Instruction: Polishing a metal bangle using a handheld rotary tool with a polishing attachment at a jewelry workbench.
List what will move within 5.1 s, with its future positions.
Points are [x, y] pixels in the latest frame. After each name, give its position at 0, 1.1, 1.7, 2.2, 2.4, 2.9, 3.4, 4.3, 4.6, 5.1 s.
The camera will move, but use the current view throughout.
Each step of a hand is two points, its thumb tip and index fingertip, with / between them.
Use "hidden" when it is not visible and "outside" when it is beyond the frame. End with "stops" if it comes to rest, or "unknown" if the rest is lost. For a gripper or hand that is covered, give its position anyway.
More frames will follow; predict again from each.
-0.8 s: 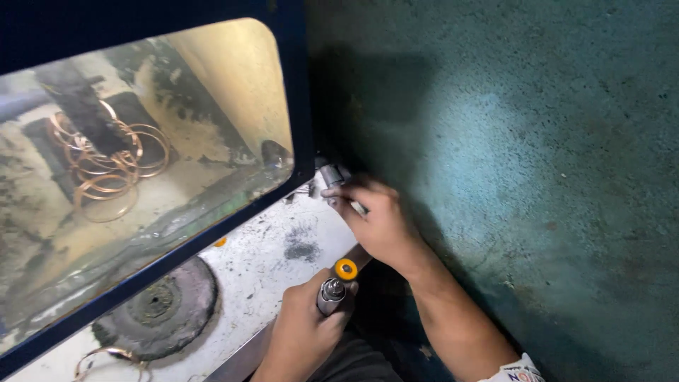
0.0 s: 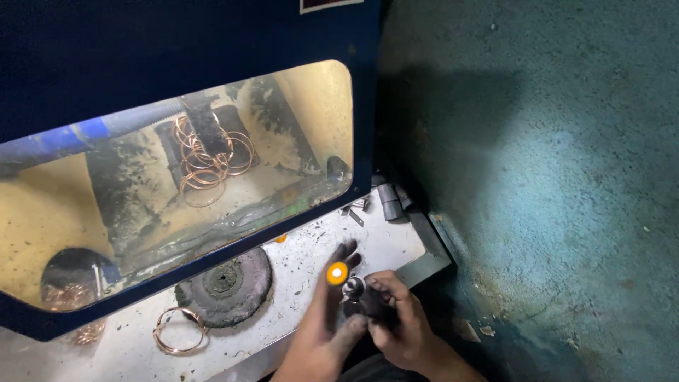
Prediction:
handheld rotary tool with yellow polishing wheel: [359, 296] [367, 300] [366, 301] [363, 302] [361, 304] [362, 310] [359, 310] [377, 287] [376, 281] [375, 281]
left hand: [359, 315]/[342, 247] [341, 303]/[335, 278] [334, 311]/[333, 285] [333, 314]/[329, 301] [324, 317]/[326, 305] [318, 308]/[318, 300] [311, 304]/[311, 305] [242, 245]/[245, 227] [256, 239]/[279, 236] [247, 232]/[281, 216]
right hand: [372, 320]/[373, 282] [372, 320]/[374, 292] [370, 323]/[374, 294] [369, 323]/[372, 294] [368, 325]/[370, 295] [370, 324]/[369, 295] [375, 330]/[367, 300] [387, 309]/[387, 274] [383, 303]/[386, 269] [383, 302]/[386, 268]

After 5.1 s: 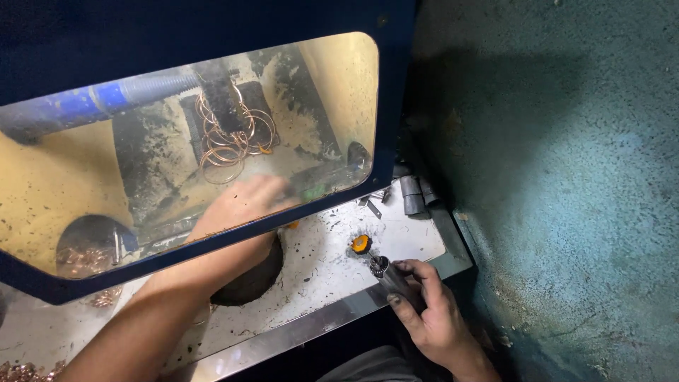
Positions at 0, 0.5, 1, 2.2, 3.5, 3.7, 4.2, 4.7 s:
handheld rotary tool with yellow polishing wheel: [388, 276] [390, 273] [354, 222] [363, 229] [374, 293] [364, 273] [366, 254] [369, 253]
rose-gold metal bangle: hidden hidden hidden [176, 301] [293, 317] [226, 333] [162, 326] [233, 274]
left hand: [261, 214]/[296, 200] [267, 207]/[282, 196] [274, 212]/[278, 207] [205, 326]/[200, 265] [291, 334]/[292, 320] [268, 346]/[269, 340] [207, 351]/[174, 330] [266, 295]/[251, 263]
right hand: [394, 299]/[401, 263] [393, 297]/[399, 261] [353, 240]/[360, 214] [361, 251]/[370, 219] [343, 303]/[340, 287] [351, 298]/[375, 248] [361, 268]/[379, 240] [365, 267]/[383, 242]

